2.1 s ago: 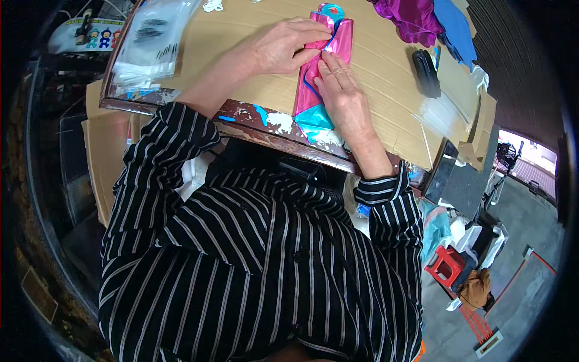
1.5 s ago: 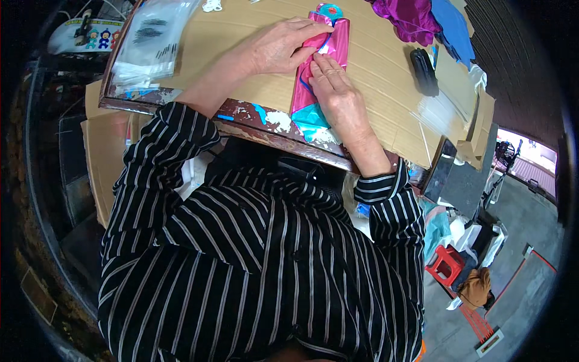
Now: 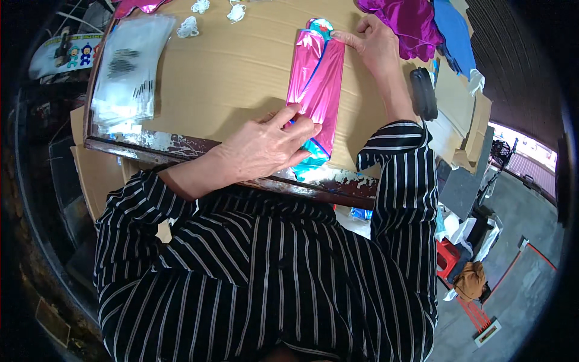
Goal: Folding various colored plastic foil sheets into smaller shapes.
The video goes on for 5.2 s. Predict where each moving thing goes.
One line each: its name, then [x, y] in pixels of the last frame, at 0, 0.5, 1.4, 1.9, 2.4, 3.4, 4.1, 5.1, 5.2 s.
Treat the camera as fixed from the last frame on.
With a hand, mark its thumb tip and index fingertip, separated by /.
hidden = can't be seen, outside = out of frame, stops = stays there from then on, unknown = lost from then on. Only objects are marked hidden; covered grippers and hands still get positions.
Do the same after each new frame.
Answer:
left hand: [303, 155]/[319, 126] [303, 155]/[318, 125] [285, 116]/[303, 101] [268, 104]/[302, 106] [283, 86]/[306, 65] [287, 85]/[310, 53] [290, 109]/[308, 47] [299, 151]/[306, 128] [300, 156]/[308, 129]
right hand: [331, 42]/[360, 26] [300, 35]/[344, 12] [325, 127]/[315, 108] [322, 127]/[313, 108] [323, 127]/[311, 110] [324, 133]/[300, 119] [322, 130]/[299, 119] [319, 131]/[304, 118] [319, 133]/[303, 115]

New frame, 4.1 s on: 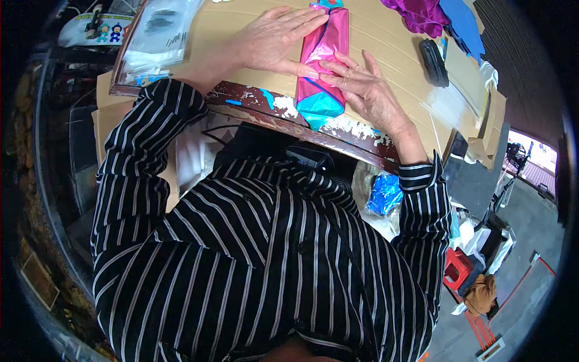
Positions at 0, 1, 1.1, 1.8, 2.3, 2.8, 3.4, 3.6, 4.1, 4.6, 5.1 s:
left hand: [311, 71]/[327, 17] [318, 107]/[325, 85] [319, 112]/[327, 86] [321, 125]/[330, 89] [323, 126]/[320, 87] [318, 121]/[328, 88] [281, 64]/[306, 57] [293, 68]/[315, 65] [280, 73]/[298, 66] [294, 69]/[309, 62] [290, 71]/[302, 66]
right hand: [340, 92]/[318, 78] [337, 93]/[324, 79] [337, 94]/[323, 76] [342, 21]/outside [305, 26]/outside [360, 63]/[348, 50] [352, 78]/[334, 61] [352, 75]/[334, 60] [352, 73]/[333, 59] [341, 79]/[331, 63] [341, 89]/[331, 73]

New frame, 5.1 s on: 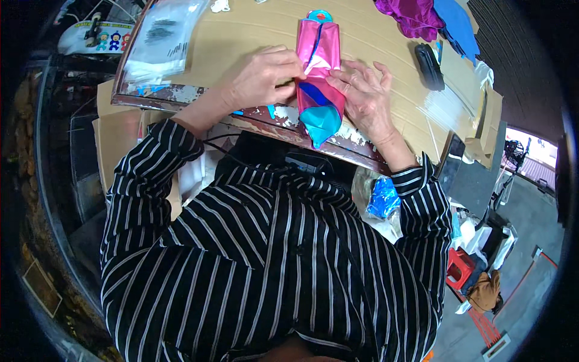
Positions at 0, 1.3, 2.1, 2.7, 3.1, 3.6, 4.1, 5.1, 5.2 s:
pink, blue and teal foil sheet bundle: [319, 77] [319, 51] [329, 48] [320, 52] stops
left hand: [288, 78]/[301, 74] [298, 74]/[290, 70] [320, 65]/[312, 27] [323, 76]/[313, 26] [324, 83]/[311, 27] [326, 85]/[316, 26] [327, 87]/[322, 30] [327, 87]/[332, 39] [327, 87]/[331, 40]
right hand: [338, 95]/[329, 80] [334, 82]/[341, 86] [340, 76]/[348, 85] [330, 54]/[332, 60] [330, 51]/[330, 59] [330, 51]/[328, 56] [345, 33]/[338, 29] [333, 39]/[335, 42] [331, 43]/[334, 45]

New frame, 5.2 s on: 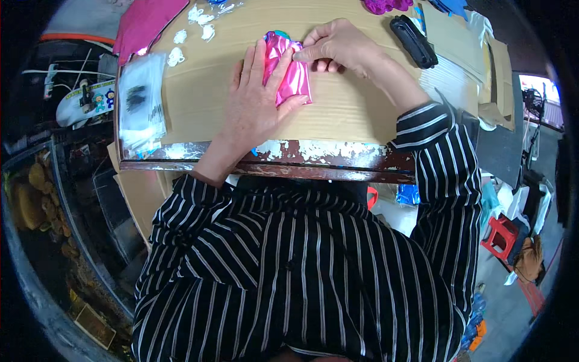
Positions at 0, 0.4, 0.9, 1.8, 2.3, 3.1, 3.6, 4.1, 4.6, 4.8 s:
pink, blue and teal foil sheet bundle: [287, 69] [287, 69] [287, 69] [286, 69] [288, 69] [291, 68] [289, 68] [288, 69] [285, 65] [298, 73]
right hand: [294, 55]/[300, 53] [295, 54]/[301, 53] [294, 61]/[300, 62] [298, 46]/[300, 47] [308, 63]/[311, 65] [309, 55]/[315, 64] [304, 61]/[313, 71] [305, 59]/[313, 67] [307, 61]/[305, 58] [327, 77]/[326, 71]

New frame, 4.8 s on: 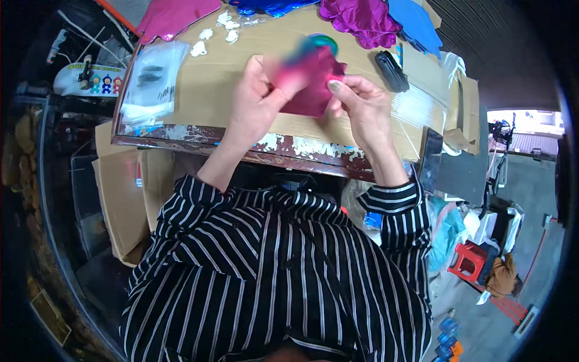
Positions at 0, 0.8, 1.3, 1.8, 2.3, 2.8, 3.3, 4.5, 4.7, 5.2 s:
pink, blue and teal foil sheet bundle: [309, 78] [341, 96] [316, 147] [302, 151] [305, 134] [312, 118] [313, 119] [310, 127] stops
left hand: [299, 79]/[287, 65] [311, 103]/[319, 84] [278, 149]/[290, 137] [271, 158]/[279, 150] [276, 132]/[276, 124] [295, 104]/[297, 104] [298, 100]/[297, 94] [290, 104]/[292, 99] [291, 109]/[298, 102] [281, 124]/[295, 113]
right hand: [330, 85]/[328, 82] [365, 105]/[362, 97] [342, 145]/[340, 134] [327, 156]/[328, 145] [327, 138]/[328, 126] [329, 109]/[327, 106] [330, 102]/[330, 100] [332, 113]/[330, 108] [335, 120]/[330, 111] [336, 136]/[326, 116]

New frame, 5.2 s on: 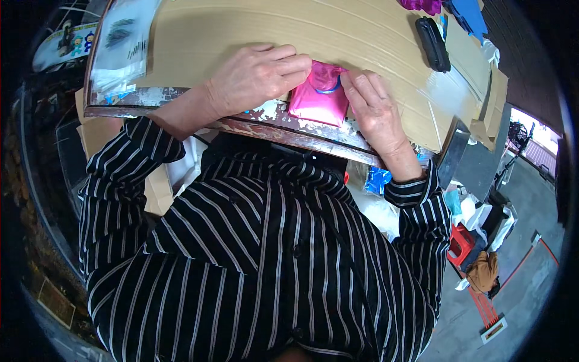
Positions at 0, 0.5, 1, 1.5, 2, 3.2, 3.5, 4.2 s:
pink, blue and teal foil sheet bundle: [319, 93] [319, 89] [323, 86] [319, 89] [335, 88] [348, 71] [371, 55] [392, 35]
left hand: [286, 82]/[305, 70] [275, 86]/[321, 77] [280, 90]/[318, 77] [317, 67]/[308, 41] [330, 87]/[334, 70] [381, 40]/[371, 42] [375, 14]/[361, 19] [360, 54]/[361, 46]
right hand: [353, 104]/[344, 79] [348, 105]/[344, 75] [331, 113]/[329, 79] [327, 115]/[323, 84] [342, 102]/[341, 86] [371, 71]/[367, 73] [393, 64]/[391, 65] [414, 51]/[407, 51]

